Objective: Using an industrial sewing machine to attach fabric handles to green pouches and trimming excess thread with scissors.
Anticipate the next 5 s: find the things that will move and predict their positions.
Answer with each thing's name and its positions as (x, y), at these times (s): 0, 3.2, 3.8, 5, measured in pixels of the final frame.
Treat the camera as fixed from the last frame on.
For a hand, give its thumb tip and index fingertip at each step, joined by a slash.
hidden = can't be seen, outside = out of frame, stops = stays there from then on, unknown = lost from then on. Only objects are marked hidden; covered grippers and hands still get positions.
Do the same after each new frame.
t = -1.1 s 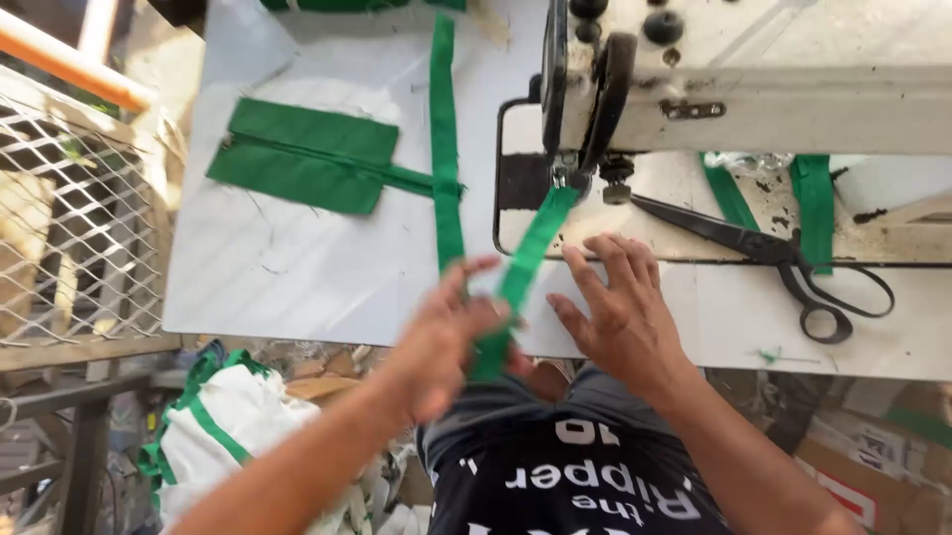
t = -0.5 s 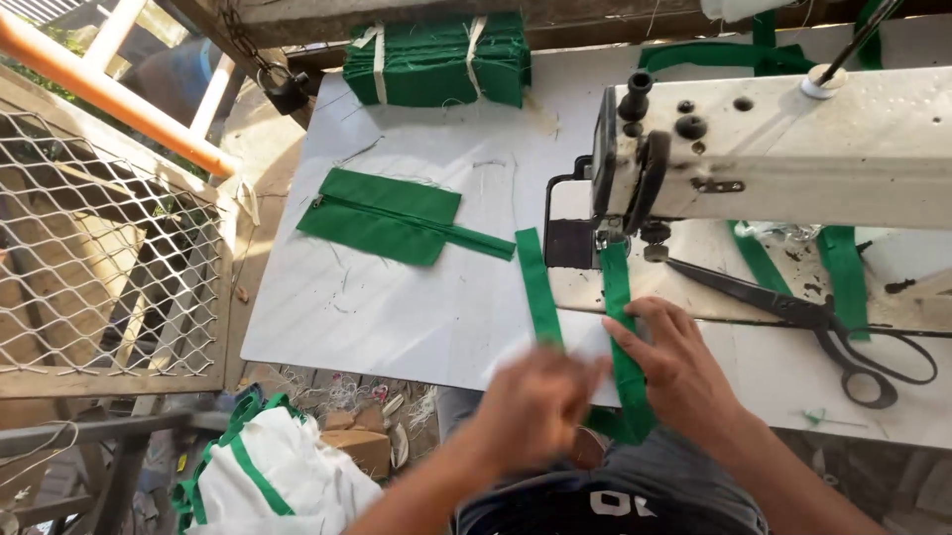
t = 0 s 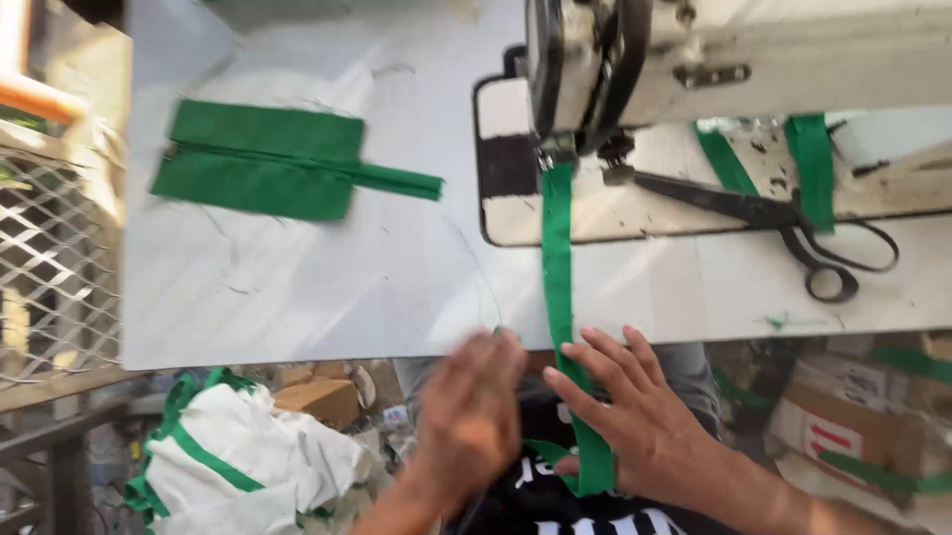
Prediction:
long green fabric strip: (577, 401) (537, 292) (537, 295) (536, 279)
left hand: (507, 388)/(519, 347) (542, 256)/(529, 220) (534, 238)/(531, 226) (541, 284)/(534, 230)
right hand: (551, 467)/(549, 376) (872, 322)/(877, 305) (561, 325)/(549, 223) (556, 316)/(542, 209)

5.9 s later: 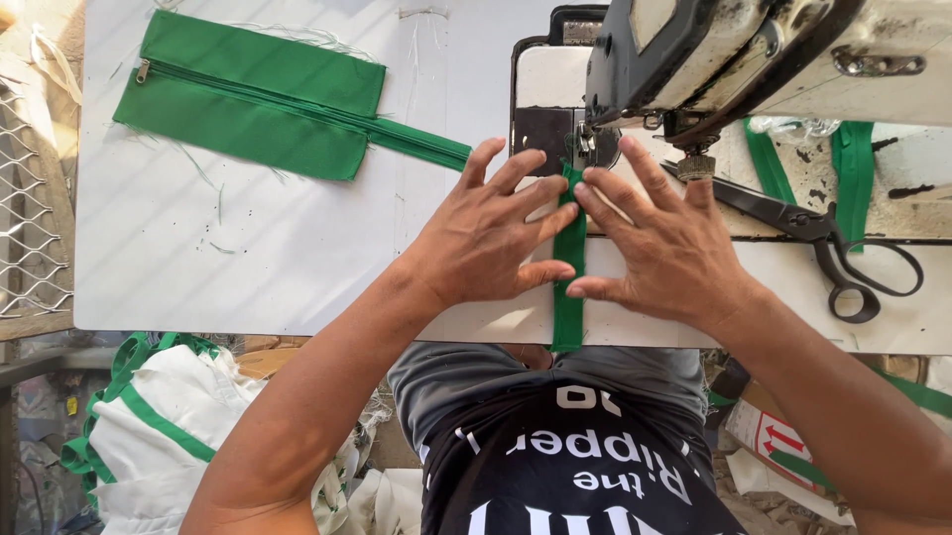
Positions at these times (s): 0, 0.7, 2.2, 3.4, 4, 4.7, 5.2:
long green fabric strip: (568, 260) (572, 255) (582, 250) (582, 238) (583, 237) (584, 230) (586, 228)
left hand: (576, 272)/(567, 207) (579, 211)/(572, 167) (584, 221)/(577, 172) (577, 222)/(583, 196) (580, 212)/(586, 187) (585, 223)/(584, 189) (587, 228)/(583, 190)
right hand: (568, 296)/(581, 185) (580, 266)/(582, 170) (586, 242)/(580, 167) (580, 269)/(587, 172) (579, 255)/(596, 165) (581, 248)/(583, 168) (582, 255)/(591, 171)

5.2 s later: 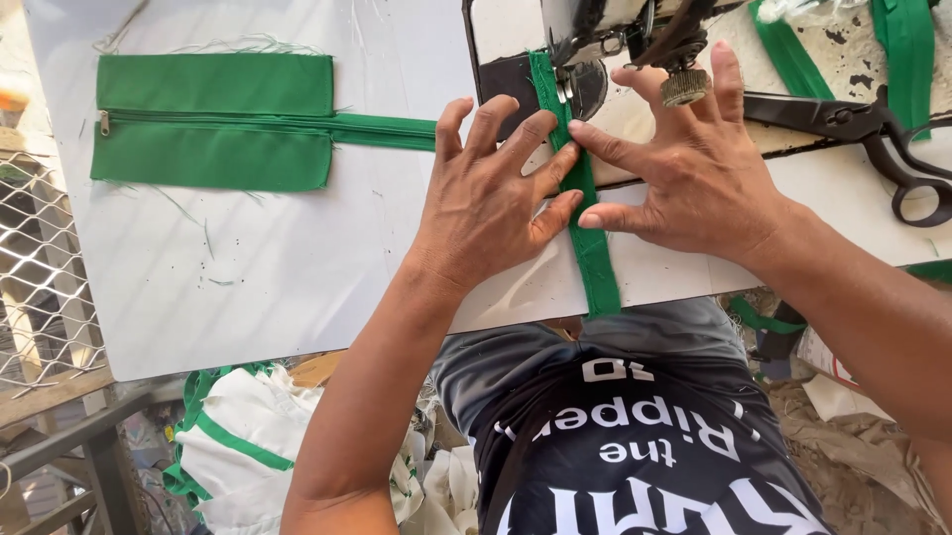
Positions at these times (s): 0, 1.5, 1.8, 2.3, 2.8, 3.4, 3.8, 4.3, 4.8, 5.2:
long green fabric strip: (580, 190) (576, 182) (578, 176) stops

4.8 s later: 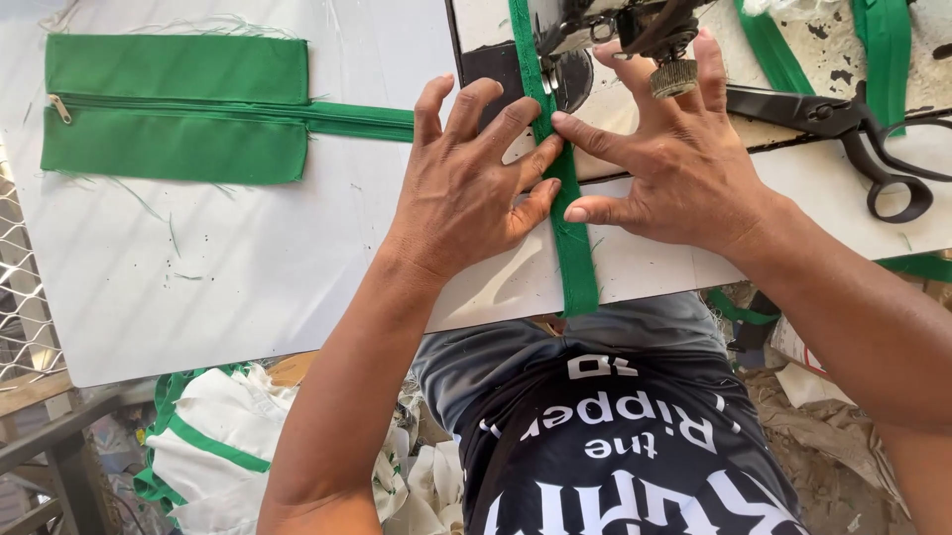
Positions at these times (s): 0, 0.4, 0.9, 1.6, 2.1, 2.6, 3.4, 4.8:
right hand: (568, 219)/(555, 117) (562, 215)/(555, 107) (567, 224)/(563, 112) (570, 233)/(557, 124) (567, 226)/(561, 124) (564, 204)/(555, 106) (573, 221)/(578, 113) (561, 228)/(553, 110)

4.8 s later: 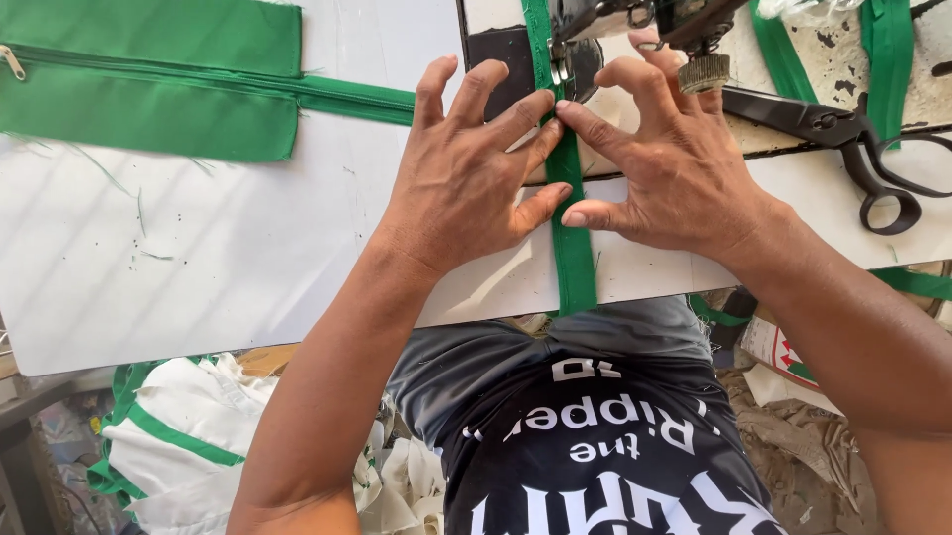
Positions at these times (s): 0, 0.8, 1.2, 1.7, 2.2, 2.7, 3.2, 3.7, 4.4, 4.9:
long green fabric strip: (562, 160) (567, 157) (568, 165) (564, 156) (566, 147) (561, 131) (559, 140) (562, 154) stops
left hand: (569, 187)/(553, 121) (573, 191)/(557, 137) (569, 188)/(555, 138) (567, 176)/(553, 126) (571, 192)/(556, 139) (573, 190)/(558, 146) (567, 181)/(556, 137) (570, 175)/(551, 118) (569, 182)/(561, 140) (557, 163)/(557, 113)
right hand: (566, 228)/(562, 105) (582, 234)/(559, 119) (580, 218)/(560, 116) (587, 198)/(591, 101) (580, 234)/(576, 116) (585, 258)/(566, 128) (566, 246)/(568, 119) (581, 204)/(589, 99) (572, 229)/(570, 121) (560, 205)/(567, 94)

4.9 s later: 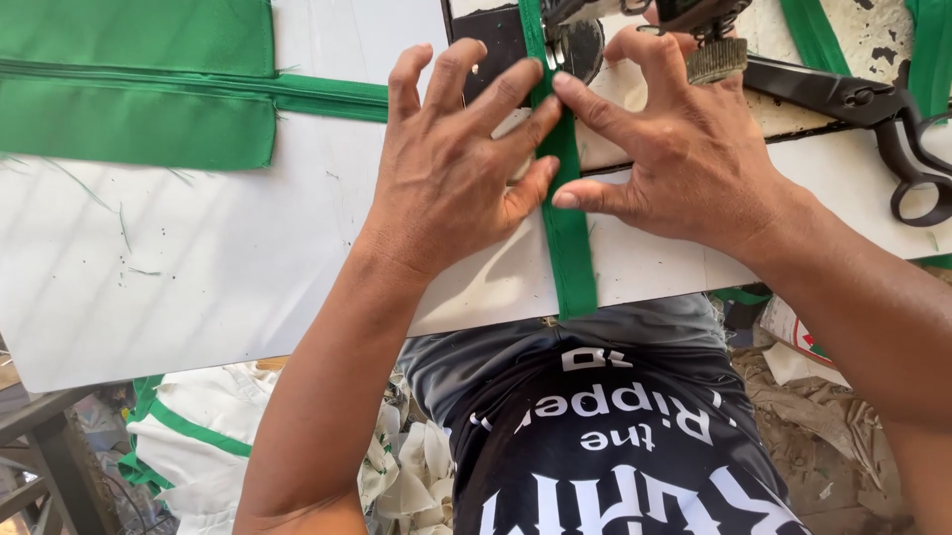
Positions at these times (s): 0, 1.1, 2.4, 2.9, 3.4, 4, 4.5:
long green fabric strip: (559, 156) (556, 139) (559, 150) (554, 100) (548, 80) (542, 75) (533, 70)
left hand: (553, 158)/(551, 103) (565, 184)/(557, 133) (564, 176)/(556, 121) (561, 156)/(555, 100) (557, 188)/(552, 115) (555, 175)/(550, 124) (556, 179)/(547, 132)
right hand: (558, 203)/(563, 79) (568, 235)/(560, 116) (577, 211)/(561, 101) (574, 189)/(569, 80) (587, 177)/(574, 101) (577, 215)/(574, 98) (561, 226)/(553, 106)

